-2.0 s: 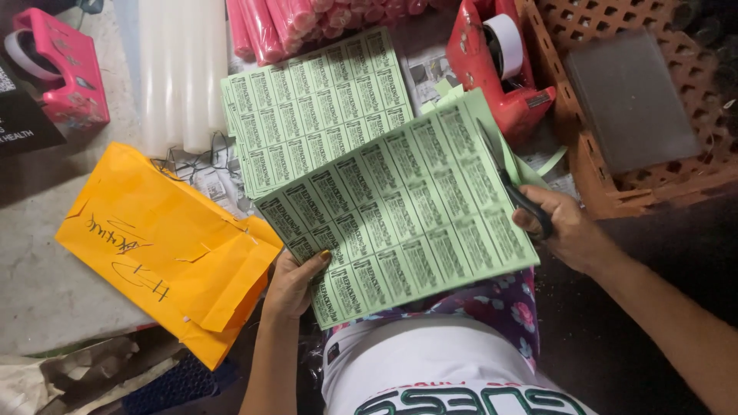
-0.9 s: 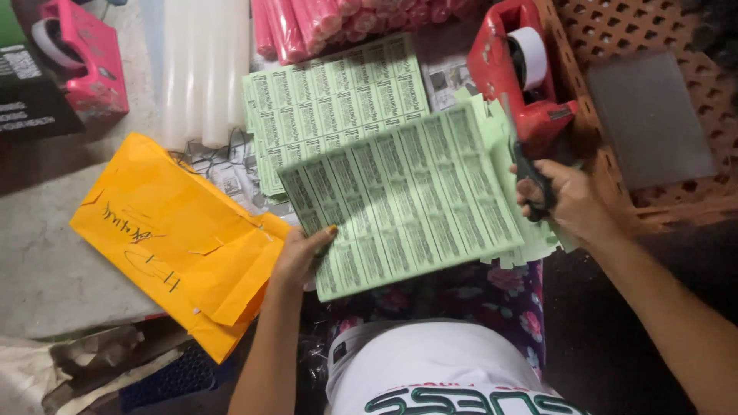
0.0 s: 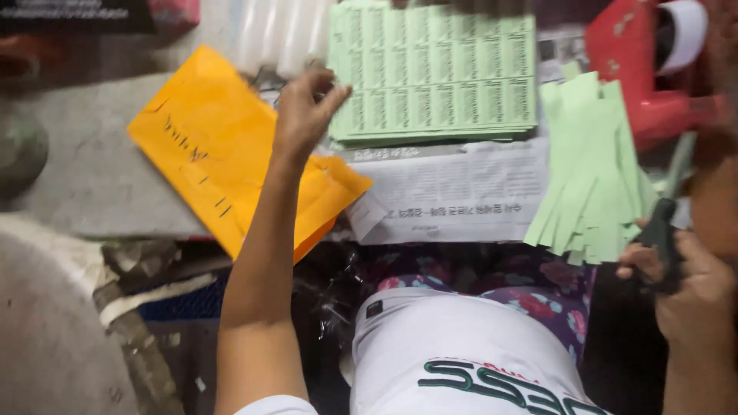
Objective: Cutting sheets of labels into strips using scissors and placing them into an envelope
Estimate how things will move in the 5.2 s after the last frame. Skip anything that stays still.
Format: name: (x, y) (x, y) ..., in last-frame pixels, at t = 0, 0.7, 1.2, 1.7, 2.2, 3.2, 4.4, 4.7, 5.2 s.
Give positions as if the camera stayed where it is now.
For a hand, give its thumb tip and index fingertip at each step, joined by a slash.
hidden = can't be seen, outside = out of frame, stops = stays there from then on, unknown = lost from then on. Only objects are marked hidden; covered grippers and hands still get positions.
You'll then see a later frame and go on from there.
black-handled scissors: (664, 213) (658, 216) (655, 220) (652, 216) (648, 214) (644, 212) (624, 213) (596, 216) (501, 180)
green label sheet: hidden hidden hidden hidden hidden hidden (318, 186) (334, 257) (411, 209)
left hand: (350, 87)/(337, 79) (295, 179)/(306, 170) (307, 188)/(298, 189) (295, 182)/(293, 191) (303, 183)/(298, 192) (302, 188)/(303, 179) (300, 208)/(310, 203) (347, 207)/(351, 207) (478, 130)/(481, 141)
right hand: (631, 244)/(639, 226) (630, 241)/(635, 220) (627, 241)/(633, 222) (623, 241)/(628, 223) (621, 240)/(625, 222) (621, 239)/(622, 223) (602, 245)/(601, 229) (565, 261)/(574, 229) (475, 226)/(514, 186)

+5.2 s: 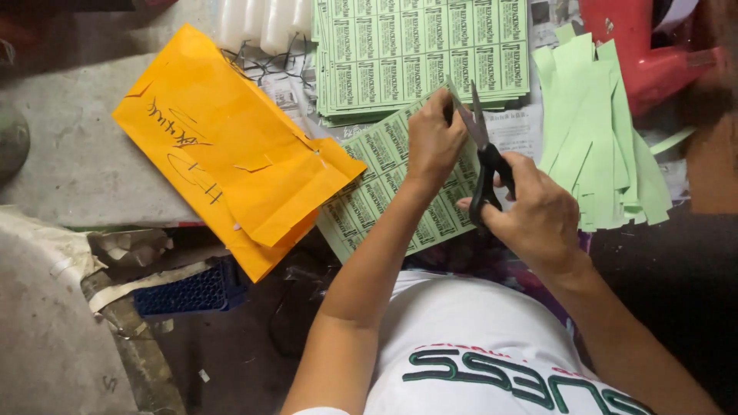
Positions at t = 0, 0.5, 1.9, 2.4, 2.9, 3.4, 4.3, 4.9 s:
black-handled scissors: (487, 156) (529, 125) (689, 182) (621, 217) (615, 203) (611, 203) (610, 209) (618, 202)
green label sheet: (398, 190) (420, 178) (461, 149) (433, 125) (435, 123) (434, 123) (444, 146) (450, 163)
left hand: (463, 106)/(466, 118) (458, 163)/(445, 170) (369, 197)/(365, 197) (354, 181)/(355, 181) (358, 177)/(354, 184) (354, 178)/(348, 196) (362, 188)/(360, 171) (364, 196)/(366, 185)
right hand: (462, 203)/(500, 161) (516, 164)/(536, 128) (676, 233)/(672, 190) (645, 254)/(596, 233) (640, 243)/(591, 216) (635, 240)/(590, 217) (621, 238)/(589, 222) (630, 230)/(598, 234)

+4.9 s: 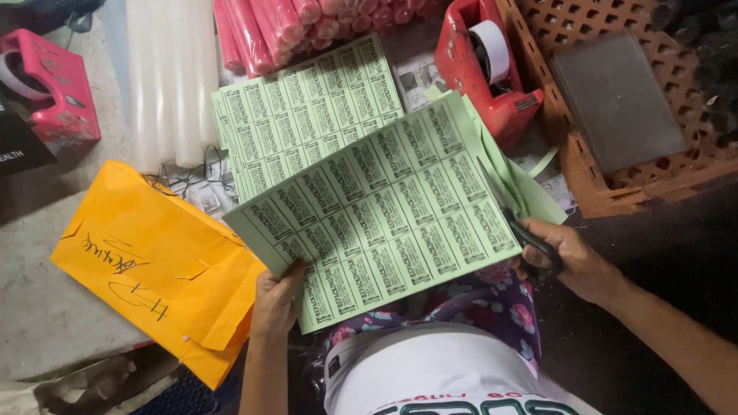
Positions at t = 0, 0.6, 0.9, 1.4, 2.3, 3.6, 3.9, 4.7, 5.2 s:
black-handled scissors: (514, 224) (515, 218) (519, 203) (510, 188) (485, 161) (402, 132) (414, 144) (498, 209) (493, 209)
green label sheet: (378, 213) (386, 217) (395, 222) (395, 228) (385, 223) (333, 190) (330, 193) (345, 189) (344, 189)
left hand: (302, 268)/(302, 256) (306, 270)/(305, 254) (314, 273)/(313, 255) (312, 275)/(313, 265) (311, 264)/(314, 255) (319, 246)/(325, 237) (321, 244)/(316, 248) (297, 254)/(292, 262) (296, 254)/(292, 259)
right hand: (527, 249)/(511, 255) (533, 244)/(500, 240) (533, 227)/(496, 212) (521, 209)/(492, 200) (489, 184)/(489, 191) (367, 155)/(389, 151) (395, 179)/(415, 158) (515, 241)/(492, 220) (510, 248)/(490, 224)

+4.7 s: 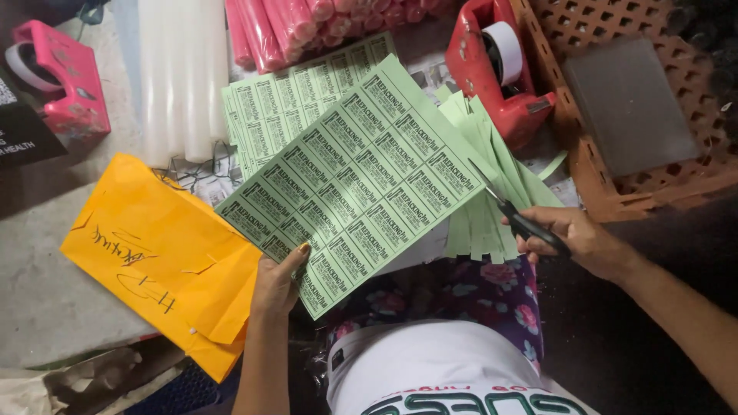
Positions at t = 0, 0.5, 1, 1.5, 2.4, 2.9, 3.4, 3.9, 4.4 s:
black-handled scissors: (509, 210) (504, 210) (510, 215) (518, 213) (523, 195) (523, 195) (521, 194) (517, 161) (514, 165)
green label sheet: (355, 187) (354, 186) (363, 195) (384, 207) (404, 224) (405, 237) (405, 237) (384, 204) (334, 110)
left hand: (307, 250)/(302, 258) (306, 250)/(302, 255) (309, 255)/(307, 256) (319, 262)/(307, 264) (333, 274)/(324, 282) (335, 282)/(332, 269) (339, 278)/(336, 255) (327, 240)/(321, 253) (282, 140)/(248, 138)
right hand: (525, 242)/(502, 221) (520, 249)/(500, 225) (520, 246)/(497, 221) (519, 247)/(507, 233) (550, 232)/(502, 211) (547, 219)/(496, 210) (527, 213)/(523, 232) (509, 184)/(513, 182) (501, 205)/(501, 181)

